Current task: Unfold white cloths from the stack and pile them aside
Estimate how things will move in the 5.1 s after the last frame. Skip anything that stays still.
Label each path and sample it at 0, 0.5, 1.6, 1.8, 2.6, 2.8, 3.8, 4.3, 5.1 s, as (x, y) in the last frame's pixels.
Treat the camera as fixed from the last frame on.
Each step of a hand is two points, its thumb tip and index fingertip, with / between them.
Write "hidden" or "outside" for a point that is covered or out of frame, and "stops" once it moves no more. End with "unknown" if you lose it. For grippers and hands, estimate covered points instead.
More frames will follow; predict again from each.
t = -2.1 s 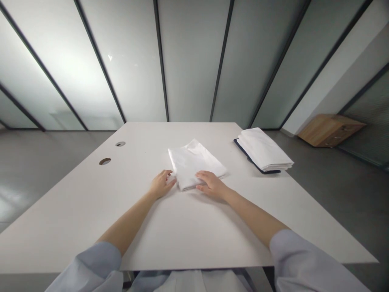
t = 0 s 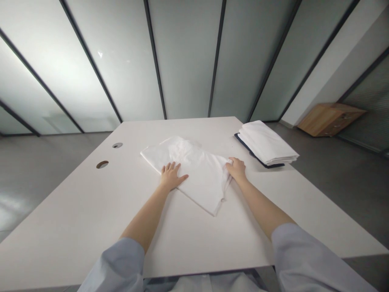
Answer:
white cloth garment: (190, 170) (191, 171) (188, 175) (188, 175) (184, 171) (184, 172) (123, 131) (134, 170) (99, 180)
left hand: (187, 176)/(180, 165) (186, 183)/(194, 176) (143, 164)/(143, 153) (168, 180)/(157, 167) (169, 158)/(170, 149) (186, 159)/(175, 149) (133, 115)/(138, 113) (151, 159)/(144, 161) (130, 161)/(131, 145)
right hand: (228, 163)/(228, 158) (202, 174)/(196, 176) (213, 166)/(213, 159) (210, 160)/(213, 157) (207, 157)/(204, 159) (221, 159)/(219, 163) (219, 163)/(218, 166) stops

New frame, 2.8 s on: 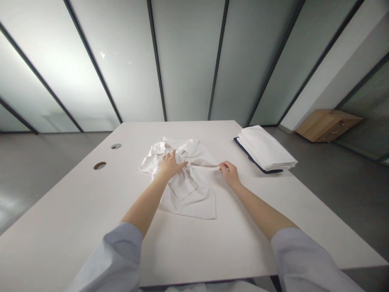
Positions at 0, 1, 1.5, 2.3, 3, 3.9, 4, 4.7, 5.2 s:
white cloth garment: (182, 176) (129, 133) (133, 172) (99, 180) stops
white cloth garment: (266, 146) (266, 146) (266, 146) (266, 146) (264, 146) (197, 165) (198, 165) (197, 162) (190, 162)
left hand: (185, 162)/(174, 152) (133, 118)/(138, 116) (150, 162)/(143, 163) (129, 164)/(130, 147) (182, 175)/(177, 167) (192, 185)/(189, 171) (192, 186)/(188, 172) (185, 169)/(185, 174) (164, 161)/(155, 153)
right hand: (220, 164)/(218, 168) (218, 167)/(217, 171) (217, 168)/(216, 172) (217, 169)/(216, 172) (281, 151)/(285, 154) (202, 177)/(202, 170) (205, 173)/(204, 169) (220, 162)/(221, 170) (204, 176)/(204, 169)

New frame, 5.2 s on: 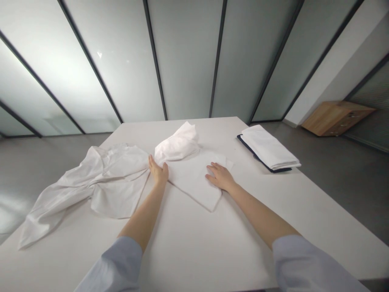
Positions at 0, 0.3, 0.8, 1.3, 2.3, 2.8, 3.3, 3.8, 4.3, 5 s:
white cloth garment: (191, 162) (194, 171) (197, 171) (197, 174) (197, 171) (193, 170) (108, 146) (110, 166) stops
white cloth garment: (269, 146) (269, 146) (269, 146) (269, 146) (269, 146) (269, 146) (269, 146) (269, 146) (269, 146) (259, 144)
left hand: (164, 161)/(155, 153) (185, 174)/(177, 165) (186, 175)/(179, 157) (184, 175)/(189, 170) (191, 179)/(186, 157) (185, 177)/(186, 171) (115, 150)/(107, 146) (148, 163)/(144, 149) (186, 174)/(185, 167) (187, 173)/(186, 167)
right hand: (207, 176)/(206, 168) (216, 169)/(217, 168) (211, 167)/(207, 166) (211, 165)/(205, 164) (194, 162)/(194, 164) (225, 160)/(222, 165) (229, 163)/(228, 167) (227, 164)/(226, 168) (254, 152)/(253, 149) (266, 146)/(268, 146)

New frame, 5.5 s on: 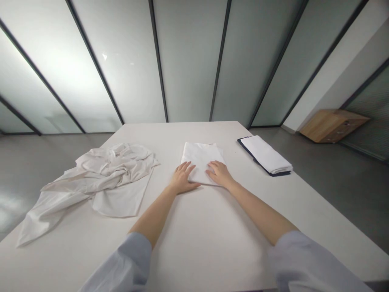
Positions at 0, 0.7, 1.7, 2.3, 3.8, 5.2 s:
white cloth garment: (202, 162) (205, 165) (198, 174) (198, 174) (201, 171) hidden
left hand: (198, 184)/(194, 166) (185, 166)/(185, 171) (189, 174)/(180, 165) (187, 176)/(195, 172) (197, 184)/(197, 161) unknown
right hand: (205, 172)/(204, 168) (228, 161)/(226, 164) (227, 166)/(226, 165) (198, 181)/(196, 183) unknown

